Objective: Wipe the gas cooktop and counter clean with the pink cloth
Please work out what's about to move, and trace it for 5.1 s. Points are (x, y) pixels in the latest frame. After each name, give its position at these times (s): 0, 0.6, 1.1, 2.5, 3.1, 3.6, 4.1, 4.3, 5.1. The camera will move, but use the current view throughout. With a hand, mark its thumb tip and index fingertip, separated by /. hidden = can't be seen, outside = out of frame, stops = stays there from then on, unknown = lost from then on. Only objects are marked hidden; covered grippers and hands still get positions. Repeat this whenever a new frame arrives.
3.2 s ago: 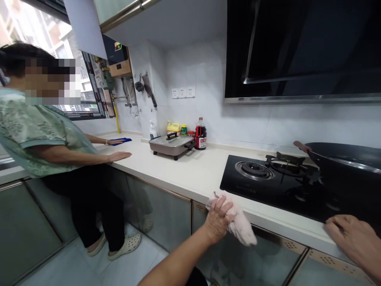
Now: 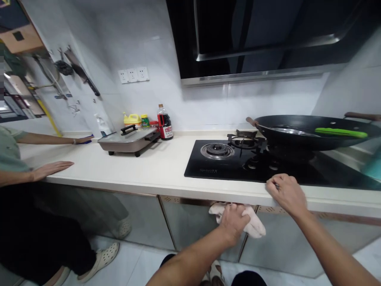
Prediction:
pink cloth: (245, 219) (250, 225) (240, 211) (212, 210) (313, 218) outside (300, 222) (266, 215) (371, 227)
left hand: (244, 222)/(245, 220) (247, 241)/(252, 235) (231, 185)/(231, 175) (236, 191)/(231, 174) (235, 190)/(230, 174) (233, 190)/(229, 174) (235, 189)/(230, 173) stops
right hand: (270, 184)/(270, 186) (251, 238)/(251, 229) (220, 218)/(221, 209) (202, 216)/(198, 204) (302, 221)/(298, 212) outside unknown

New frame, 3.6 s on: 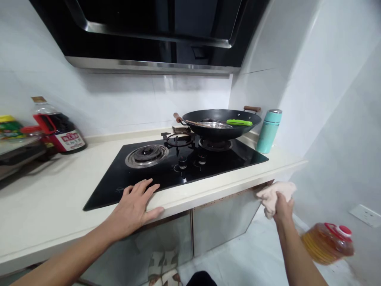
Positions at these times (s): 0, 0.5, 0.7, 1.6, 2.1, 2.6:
pink cloth: (275, 195) (227, 207) (203, 213) (264, 190) (168, 232) (204, 217)

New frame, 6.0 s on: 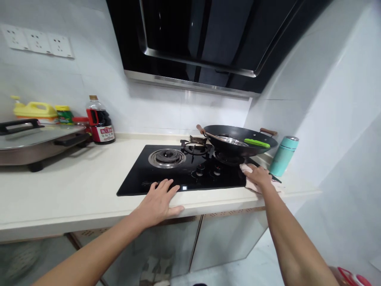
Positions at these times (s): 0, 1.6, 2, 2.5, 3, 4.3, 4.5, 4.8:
pink cloth: (254, 180) (237, 183) (222, 167) (224, 163) (210, 161) (242, 183) (227, 185) (180, 195)
right hand: (244, 169)/(248, 165) (238, 180)/(236, 170) (218, 163)/(216, 162) (204, 164)/(206, 169) (207, 174)/(206, 177) (243, 181)/(242, 176) (229, 183)/(227, 179) (185, 194)/(182, 189)

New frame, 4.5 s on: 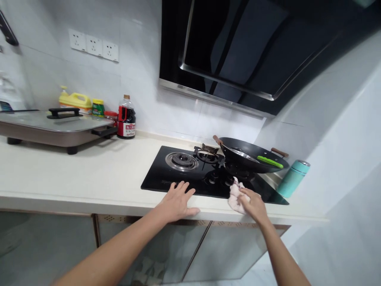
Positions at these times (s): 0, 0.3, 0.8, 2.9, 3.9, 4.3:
pink cloth: (238, 196) (195, 197) (261, 198) (210, 168) (199, 185) (157, 170)
left hand: (198, 211)/(195, 190) (199, 211)/(196, 184) (198, 214)/(195, 187) (212, 170)/(210, 166) (204, 189)/(202, 182) (158, 173)/(157, 166)
right hand: (240, 195)/(238, 191) (200, 197)/(197, 192) (268, 198)/(266, 197) (240, 196)/(240, 194) stops

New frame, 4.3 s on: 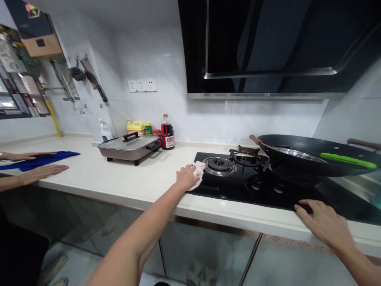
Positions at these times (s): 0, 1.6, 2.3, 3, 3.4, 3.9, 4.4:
pink cloth: (196, 174) (144, 187) (222, 214) (145, 208) (198, 214) (261, 223) (246, 222)
left hand: (198, 177)/(196, 170) (146, 196)/(147, 189) (227, 238)/(231, 229) (141, 219)/(146, 214) (199, 229)/(204, 229) (265, 244)/(270, 239) (240, 235)/(238, 202)

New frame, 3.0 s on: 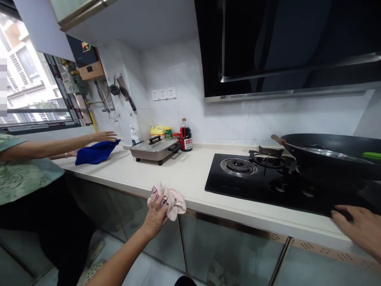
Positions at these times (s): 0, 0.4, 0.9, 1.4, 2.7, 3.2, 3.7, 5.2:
pink cloth: (170, 202) (219, 210) (288, 225) (271, 221) outside (254, 213) (253, 194) (347, 218)
left hand: (167, 211)/(171, 207) (221, 225)/(226, 225) (293, 245)/(300, 242) (264, 233)/(260, 200) (215, 186)/(211, 182) stops

